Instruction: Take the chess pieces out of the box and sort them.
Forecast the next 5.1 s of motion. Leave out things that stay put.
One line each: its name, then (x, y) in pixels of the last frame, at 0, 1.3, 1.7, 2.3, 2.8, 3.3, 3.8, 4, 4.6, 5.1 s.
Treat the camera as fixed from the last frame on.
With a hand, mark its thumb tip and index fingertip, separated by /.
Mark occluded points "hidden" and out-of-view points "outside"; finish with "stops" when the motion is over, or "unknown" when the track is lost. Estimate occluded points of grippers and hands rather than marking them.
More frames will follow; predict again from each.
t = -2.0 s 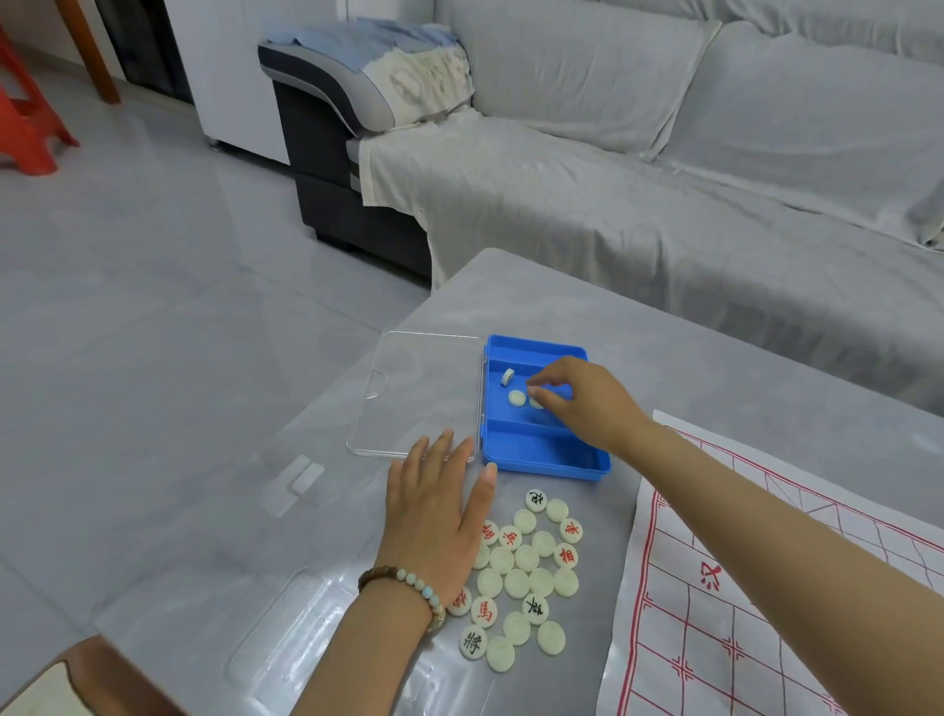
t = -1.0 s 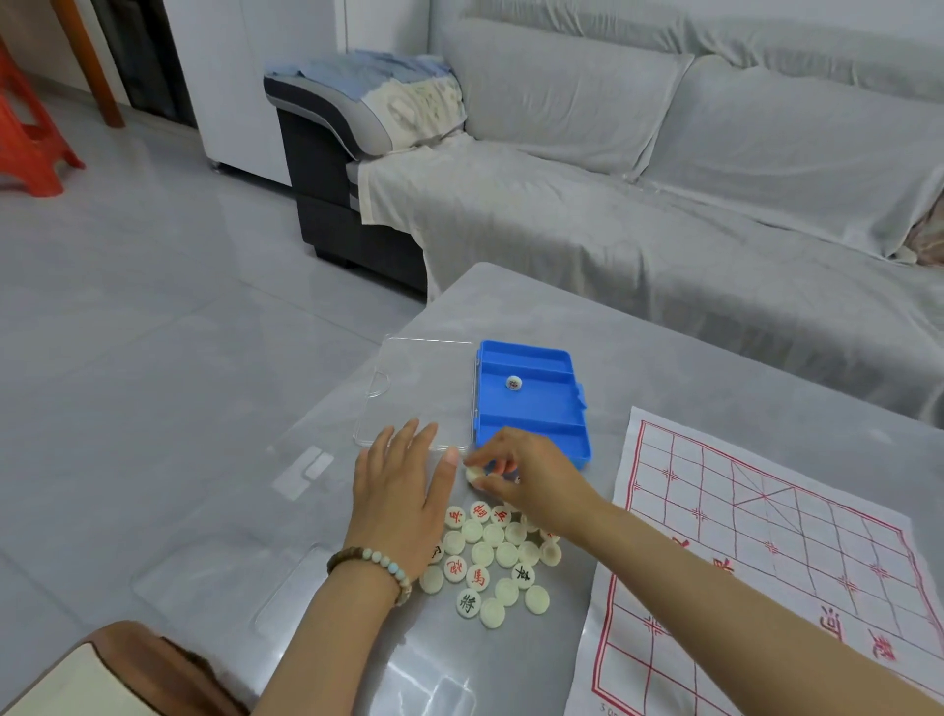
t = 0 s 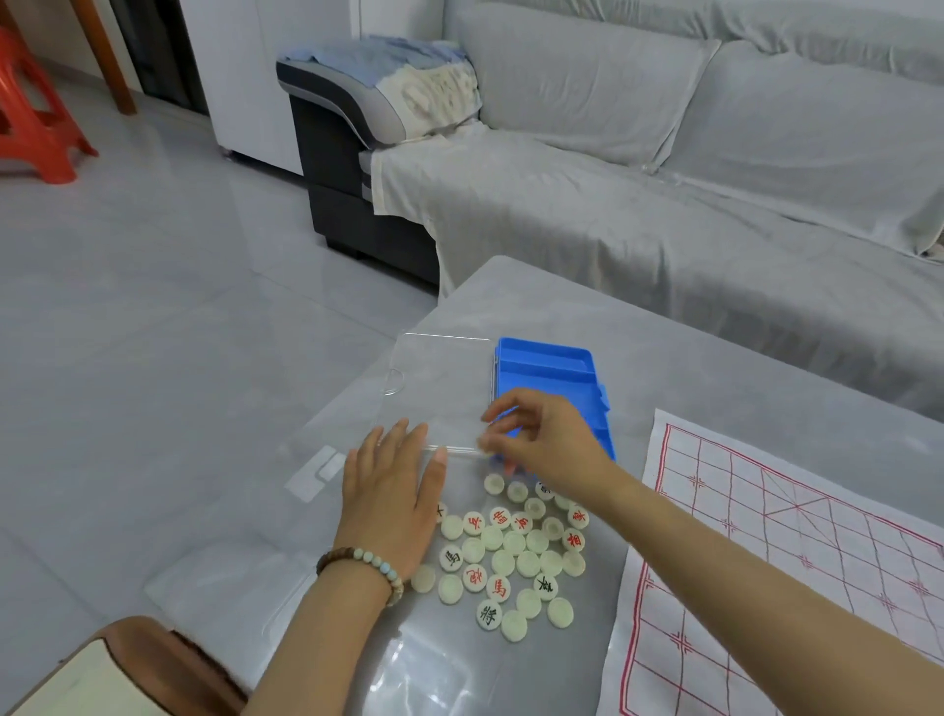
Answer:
blue plastic box with clear lid: (550, 393) (543, 401) (535, 402) (622, 387) outside outside outside outside outside outside
round pale chess piece: (488, 443) (505, 478) hidden hidden hidden hidden hidden hidden hidden hidden
left hand: (432, 447)/(422, 410) (475, 385)/(413, 330) (518, 419)/(484, 393) (632, 422)/(590, 367) outside outside outside outside outside/(750, 618) (742, 661)/(701, 569)
right hand: (481, 439)/(485, 429) (609, 395)/(595, 403) (613, 390)/(589, 409) (713, 414)/(709, 386) outside outside outside outside outside outside/(857, 651)

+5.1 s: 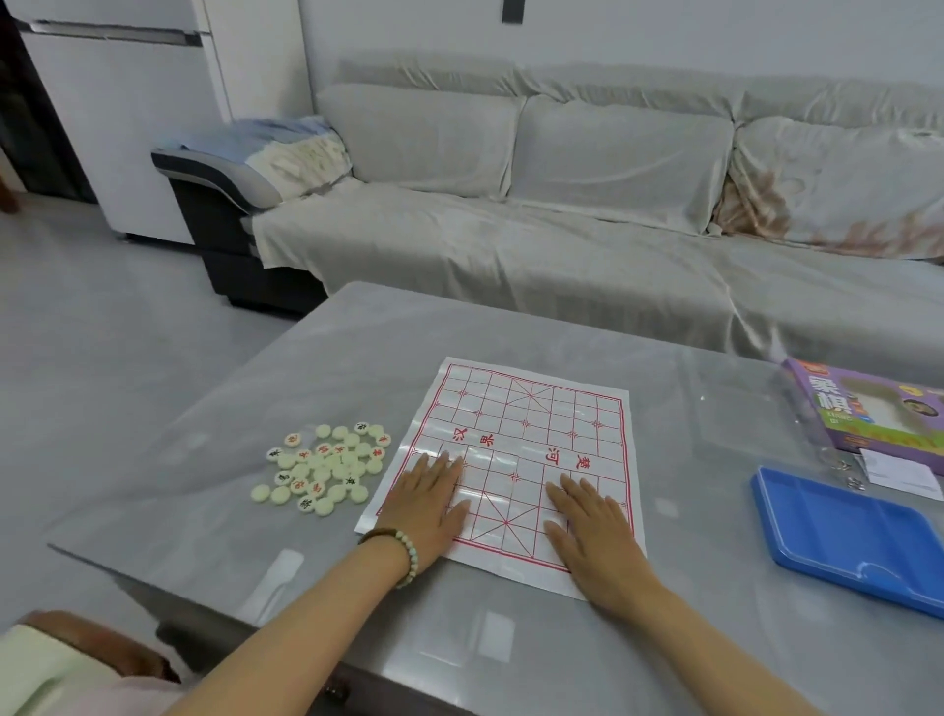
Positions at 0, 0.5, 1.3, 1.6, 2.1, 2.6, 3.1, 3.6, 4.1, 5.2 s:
round chess piece with red character: hidden hidden (322, 478) (322, 478) (333, 487) (330, 495) stops
round chess piece with black character: hidden hidden hidden (337, 472) (351, 481) stops
round chess piece with red character: hidden hidden hidden hidden (361, 451) (361, 451) (361, 451) (369, 457) (349, 466) (349, 466)
left hand: (469, 490)/(457, 449) (366, 487)/(358, 444) (296, 464)/(283, 427) (314, 488)/(323, 463) (331, 500)/(336, 501) (339, 482)/(332, 489) (313, 501)/(317, 489) (307, 476)/(298, 483) (285, 470)/(293, 459) (279, 452)/(274, 438)
right hand: (545, 515)/(549, 473) (415, 473)/(415, 441) (339, 457)/(346, 420) (342, 453)/(347, 427) (350, 489)/(353, 480) (352, 466)/(356, 465) (369, 459)/(363, 443) (362, 462)/(368, 452) (363, 452)/(363, 451) (357, 431)/(358, 422)

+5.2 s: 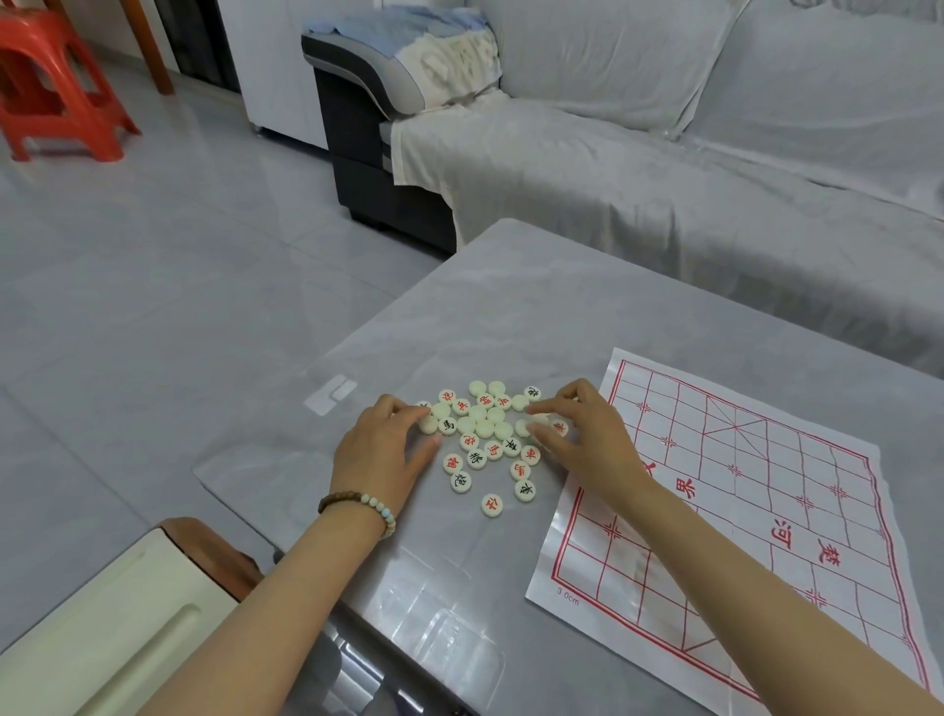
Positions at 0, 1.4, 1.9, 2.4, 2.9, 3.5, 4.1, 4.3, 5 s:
round chess piece with black character: hidden hidden (497, 388) (497, 388) (497, 388) (497, 385) (503, 371) stops
round chess piece with black character: hidden hidden (477, 387) (477, 387) (471, 378) (464, 367) (458, 373) (461, 373) (413, 374)
left hand: (438, 429)/(430, 407) (468, 435)/(467, 412) (439, 415)/(442, 398) (443, 404)/(434, 412) (474, 392)/(481, 373) (460, 365)/(466, 358) (467, 364)/(463, 353) (469, 361)/(463, 355) (409, 358)/(417, 357)
right hand: (528, 422)/(526, 408) (540, 407)/(535, 414) (544, 400)/(548, 392) (543, 391)/(548, 410) (517, 399)/(520, 395) (506, 383)/(493, 378) (505, 371)/(504, 372) (501, 412)/(495, 407) (491, 404)/(503, 399)

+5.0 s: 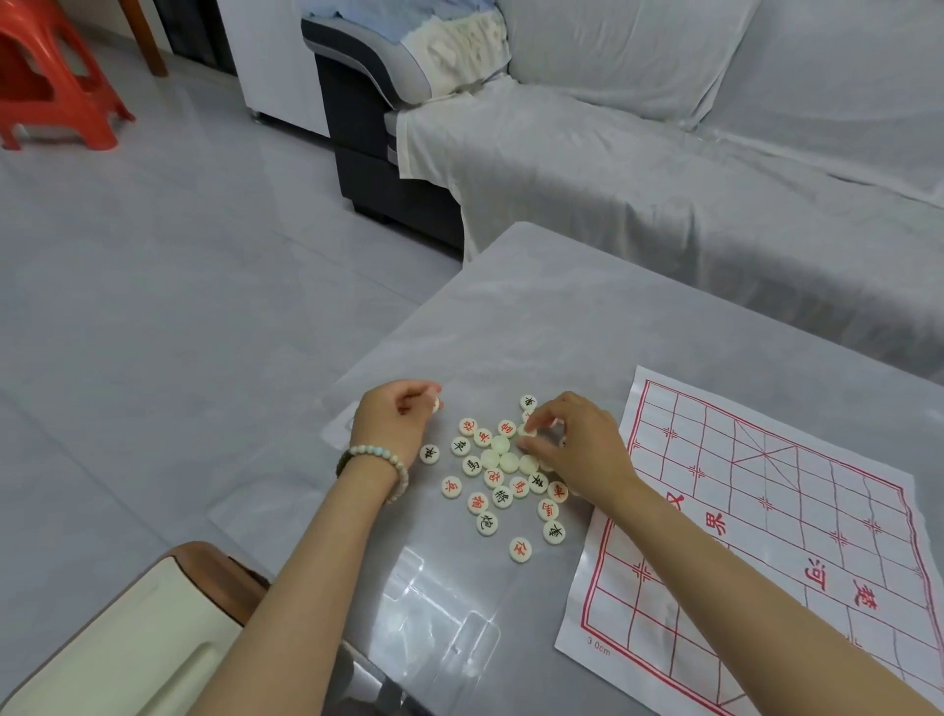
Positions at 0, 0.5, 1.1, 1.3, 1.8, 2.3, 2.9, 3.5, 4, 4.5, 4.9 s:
round chess piece with black character: (434, 404) (439, 434) hidden hidden hidden hidden hidden hidden hidden hidden hidden
left hand: (429, 388)/(437, 386) (439, 421)/(438, 421) (490, 461)/(498, 440) (491, 459)/(495, 433) (486, 452)/(490, 413) (494, 463)/(501, 434) (494, 445)/(503, 429) (512, 430)/(502, 429) (452, 423)/(459, 403) (442, 469)/(452, 425) (474, 532)/(466, 471)
right hand: (515, 435)/(527, 428) (526, 430)/(536, 432) (501, 433)/(499, 423) (497, 442)/(501, 432) (509, 448)/(508, 439) (516, 442)/(514, 431) (536, 455)/(535, 449) (525, 450)/(529, 448) (509, 464)/(509, 448) (535, 451)/(521, 437) (533, 493)/(505, 451)

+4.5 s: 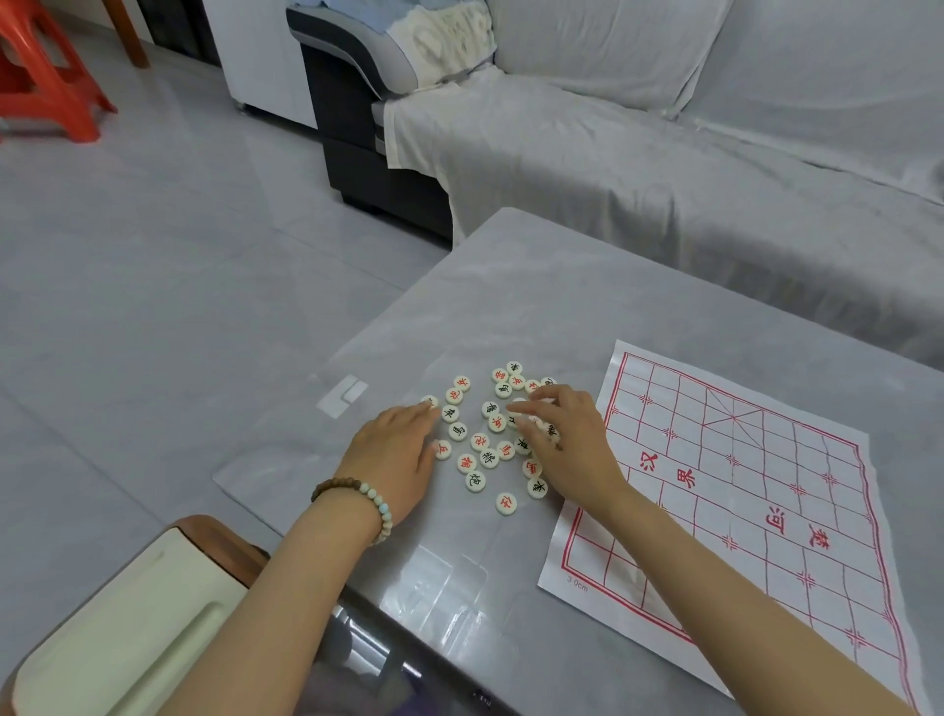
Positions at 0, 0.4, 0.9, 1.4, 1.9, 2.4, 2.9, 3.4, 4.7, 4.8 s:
left hand: (433, 432)/(442, 393) (464, 487)/(455, 434) (489, 485)/(491, 431) (476, 587)/(482, 481) (458, 550)/(455, 450) (489, 613)/(472, 488) (465, 548)/(420, 440) (453, 554)/(427, 447) (442, 461)/(425, 386) (439, 458)/(422, 386)
right hand: (520, 415)/(506, 404) (518, 450)/(492, 417) (535, 479)/(510, 441) (540, 488)/(523, 443) (492, 522)/(474, 475) (561, 501)/(532, 483) (485, 484)/(459, 467) (543, 470)/(521, 438) (476, 417)/(471, 384) (463, 431)/(459, 394)

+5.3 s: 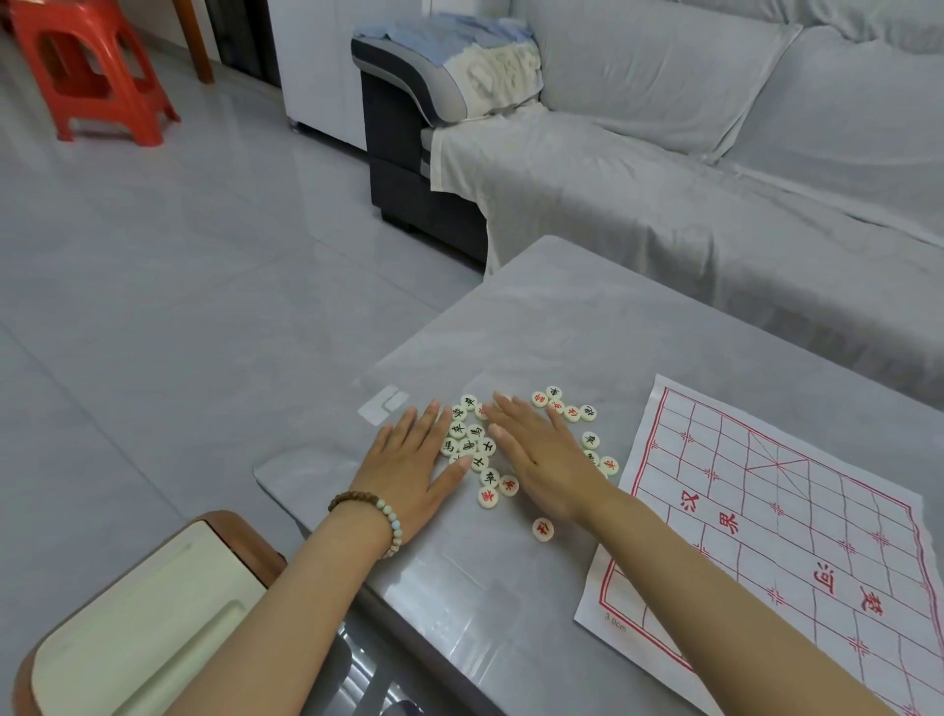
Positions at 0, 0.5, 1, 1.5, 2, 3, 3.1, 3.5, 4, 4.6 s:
left hand: (477, 462)/(451, 396) (470, 467)/(477, 407) (479, 496)/(474, 424) (481, 503)/(479, 424) (478, 473)/(477, 409) (509, 476)/(493, 404) (513, 479)/(496, 407) (489, 476)/(469, 403) (486, 500)/(455, 406) (496, 492)/(478, 414)
right hand: (495, 429)/(481, 403) (522, 394)/(504, 370) (500, 552)/(479, 488) (514, 512)/(517, 439) (497, 459)/(498, 407) (605, 461)/(586, 423) (600, 471)/(584, 432) (556, 497)/(549, 432) (548, 428)/(557, 390) (544, 467)/(534, 454)

